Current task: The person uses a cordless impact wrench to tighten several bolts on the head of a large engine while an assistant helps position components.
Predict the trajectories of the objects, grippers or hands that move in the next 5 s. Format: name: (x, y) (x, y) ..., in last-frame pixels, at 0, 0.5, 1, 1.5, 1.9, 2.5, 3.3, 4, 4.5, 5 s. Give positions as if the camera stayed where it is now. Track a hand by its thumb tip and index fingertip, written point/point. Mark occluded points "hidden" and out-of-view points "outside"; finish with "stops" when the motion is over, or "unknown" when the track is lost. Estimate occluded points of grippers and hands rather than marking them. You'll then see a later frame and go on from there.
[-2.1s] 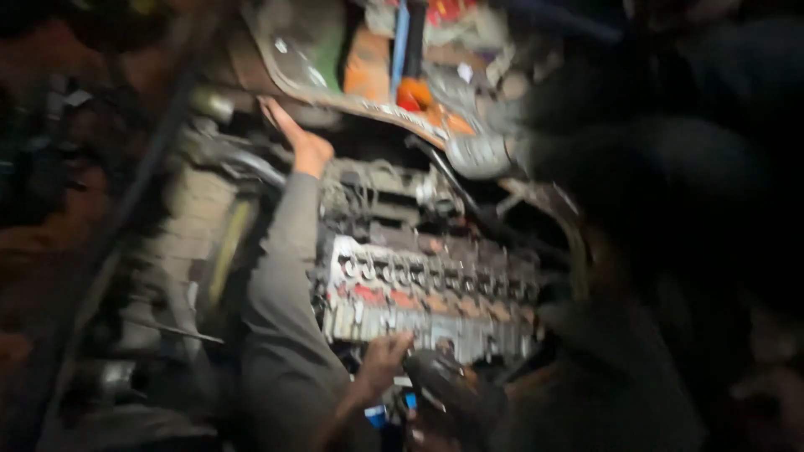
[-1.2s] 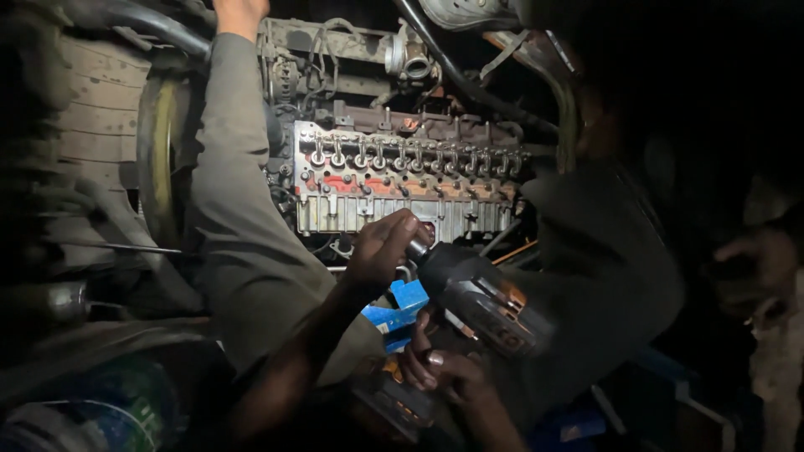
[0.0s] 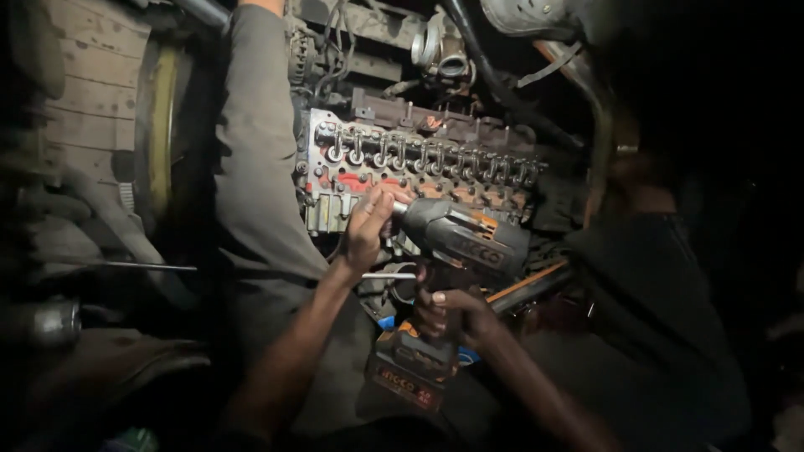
black and orange cordless impact wrench: (455, 257) (450, 249) (429, 206) (376, 131) (361, 121) (353, 122) (346, 118) (352, 117) (346, 115) (343, 113)
left hand: (387, 198)/(404, 204) (386, 190)/(403, 201) (370, 164)/(384, 169) (329, 128)/(346, 123) (325, 132)/(344, 129) (315, 132)/(327, 125) (307, 133)/(315, 130) (336, 130)/(349, 132) (352, 127)/(347, 135) (346, 121)/(349, 123)
right hand: (439, 298)/(423, 284) (430, 289)/(413, 275) (417, 235)/(416, 240) (360, 153)/(362, 156) (347, 146)/(349, 150) (354, 146)/(344, 132) (345, 142)/(340, 130) (347, 143)/(346, 138) (351, 142)/(348, 130) (341, 139)/(339, 123)

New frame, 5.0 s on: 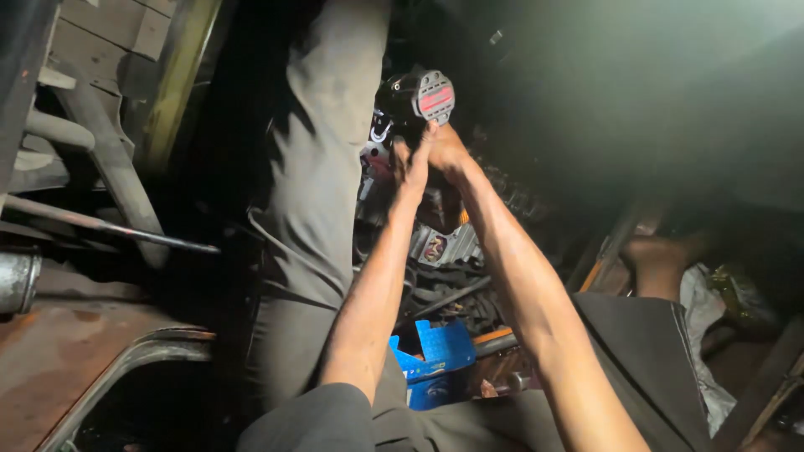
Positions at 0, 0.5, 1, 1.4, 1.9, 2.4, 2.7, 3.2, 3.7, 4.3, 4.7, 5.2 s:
black and orange cordless impact wrench: (422, 108) (422, 109) (416, 103) (427, 104) (417, 104) (429, 115) (433, 125) (429, 112) (431, 123) (430, 133) (424, 123) (415, 121)
left hand: (432, 126)/(423, 120) (433, 125)/(422, 123) (434, 125)/(420, 135) (437, 124)/(430, 116) (431, 126)/(426, 116) (390, 95)/(380, 81) (410, 101)/(398, 86) (400, 100)/(388, 80) (428, 78)/(421, 71) (463, 120)/(451, 96) (462, 101)/(456, 86) (448, 93)/(445, 85)
right hand: (406, 134)/(408, 114) (406, 138)/(405, 123) (428, 129)/(423, 112) (421, 133)/(418, 115) (421, 126)/(424, 111) (417, 147)/(416, 118) (415, 153)/(418, 127) (421, 139)/(421, 110) (411, 145)/(409, 150) (418, 154)/(407, 141) (392, 145)/(402, 122) (385, 147)/(389, 140)

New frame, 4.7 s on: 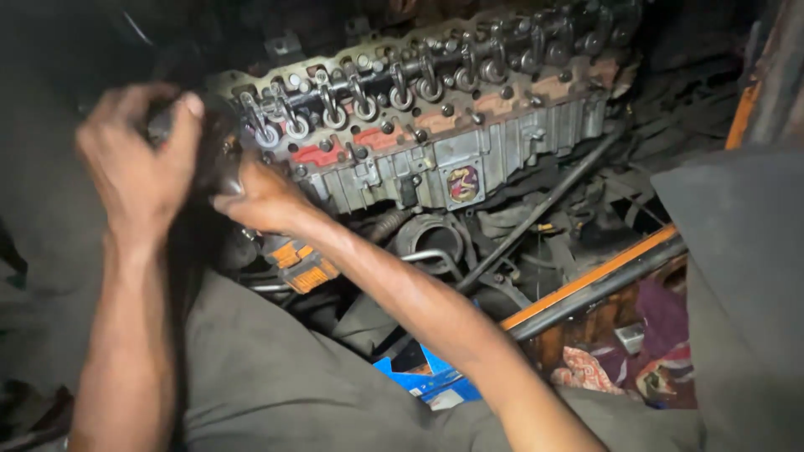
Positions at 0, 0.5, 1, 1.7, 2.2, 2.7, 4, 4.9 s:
black and orange cordless impact wrench: (211, 153) (215, 148) (208, 142) (212, 133) (214, 128) (208, 134) (237, 137) (425, 60)
left hand: (188, 111)/(164, 98) (175, 110)/(178, 91) (161, 111)/(158, 95) (167, 94)/(166, 80) (158, 85)/(164, 87) (163, 80)/(161, 82) (174, 29)/(262, 82) outside
right hand: (213, 199)/(233, 140) (220, 197)/(249, 161) (213, 191)/(233, 195) (222, 185)/(245, 197) (233, 182)/(252, 189) (215, 186)/(238, 197) (255, 194)/(286, 150) (418, 89)/(413, 101)

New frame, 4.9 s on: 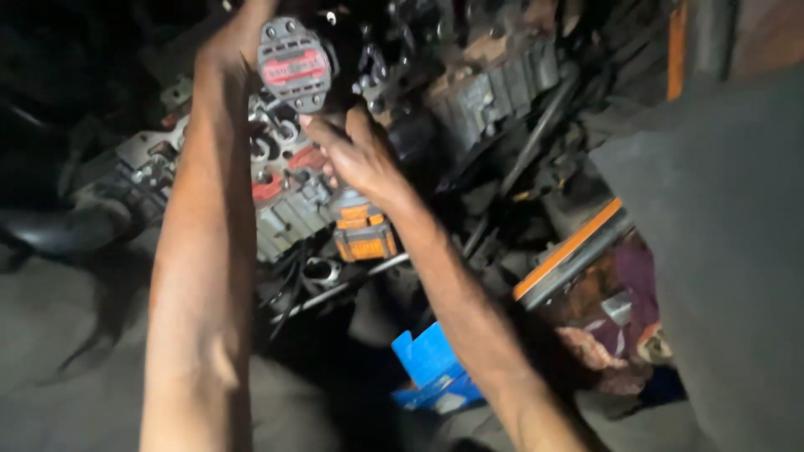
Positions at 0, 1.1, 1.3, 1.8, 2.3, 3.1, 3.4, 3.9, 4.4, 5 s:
black and orange cordless impact wrench: (308, 88) (386, 88) (393, 97) (380, 90) (373, 86) (381, 78) (385, 76) (377, 71) (366, 85) (361, 88)
left hand: outside (445, 197)/(376, 134) (452, 202)/(380, 130) (455, 194)/(376, 129) (454, 187)/(382, 126) (467, 181)/(390, 121) (467, 172)/(393, 121) (472, 158)/(396, 115) (367, 133)/(357, 117) (332, 102)/(328, 100)
right hand: (308, 122)/(318, 129) (361, 120)/(373, 131) (366, 122)/(375, 133) (361, 125)/(366, 134) (360, 124)/(363, 135) (374, 123)/(377, 127) (378, 122)/(386, 128) (369, 122)/(377, 127) (359, 129)/(367, 129) (355, 133)/(361, 130)

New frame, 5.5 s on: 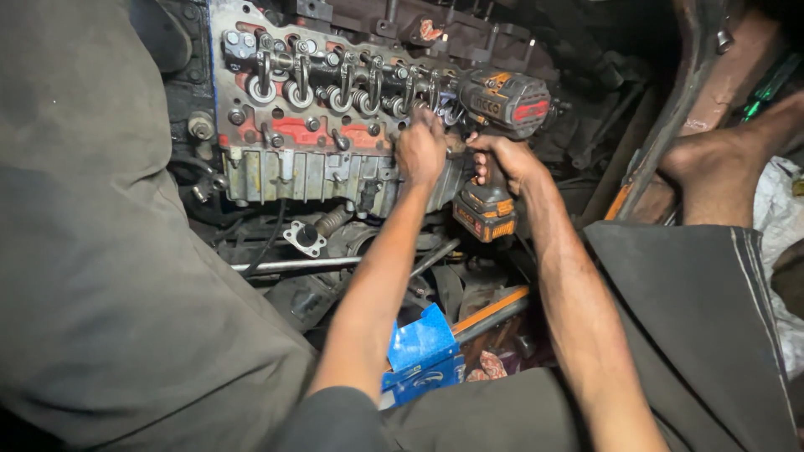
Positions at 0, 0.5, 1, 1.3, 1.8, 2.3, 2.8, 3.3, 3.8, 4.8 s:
black and orange cordless impact wrench: (502, 119) (506, 109) (512, 111) (513, 122) (515, 117) (488, 136) (550, 151) (595, 136) (594, 133) (589, 132)
left hand: (436, 118)/(428, 119) (472, 168)/(456, 155) (493, 47)/(477, 49) (504, 60)/(474, 54) (506, 66)/(472, 61) (474, 88)/(464, 81) (562, 91)/(533, 85) (600, 85)/(582, 87) (606, 78)/(578, 84) (549, 209)/(530, 160)
right hand: (470, 141)/(470, 143) (481, 136)/(480, 139) (482, 137)/(488, 144) (477, 142)/(482, 144) (486, 145)/(490, 142) (460, 160)/(471, 157) (516, 161)/(519, 162) (575, 142)/(573, 145) (568, 135)/(566, 140) (551, 136)/(546, 142)

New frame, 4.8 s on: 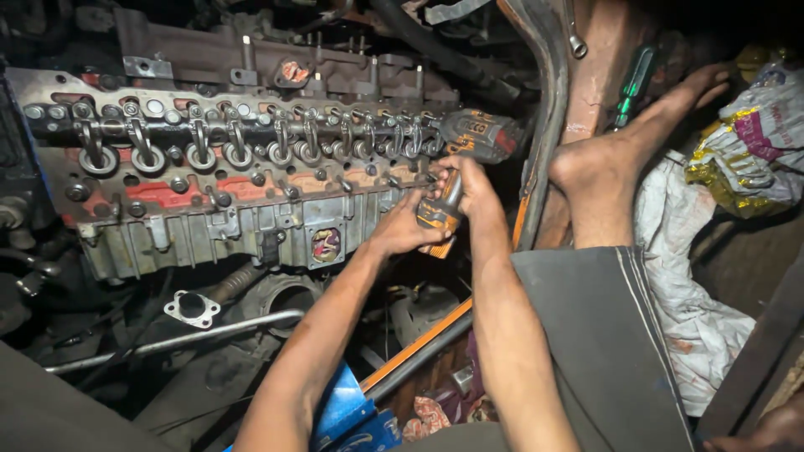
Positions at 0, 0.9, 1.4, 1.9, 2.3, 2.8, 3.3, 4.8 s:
black and orange cordless impact wrench: (475, 151) (472, 149) (472, 152) (470, 153) (472, 156) (471, 158) (474, 162) (428, 156)
left hand: (446, 236)/(425, 187) (447, 237)/(431, 195) (444, 238)/(426, 195) (448, 229)/(430, 196) (479, 156)/(441, 107) (474, 175)/(448, 110) (482, 177)/(445, 110) (410, 254)/(384, 202)
right hand: (444, 160)/(440, 166) (444, 159)/(435, 167) (439, 159)/(434, 169) (439, 166)/(434, 167) (451, 168)/(446, 175) (447, 180)/(447, 181) (454, 180)/(452, 179) (395, 169)/(395, 173)

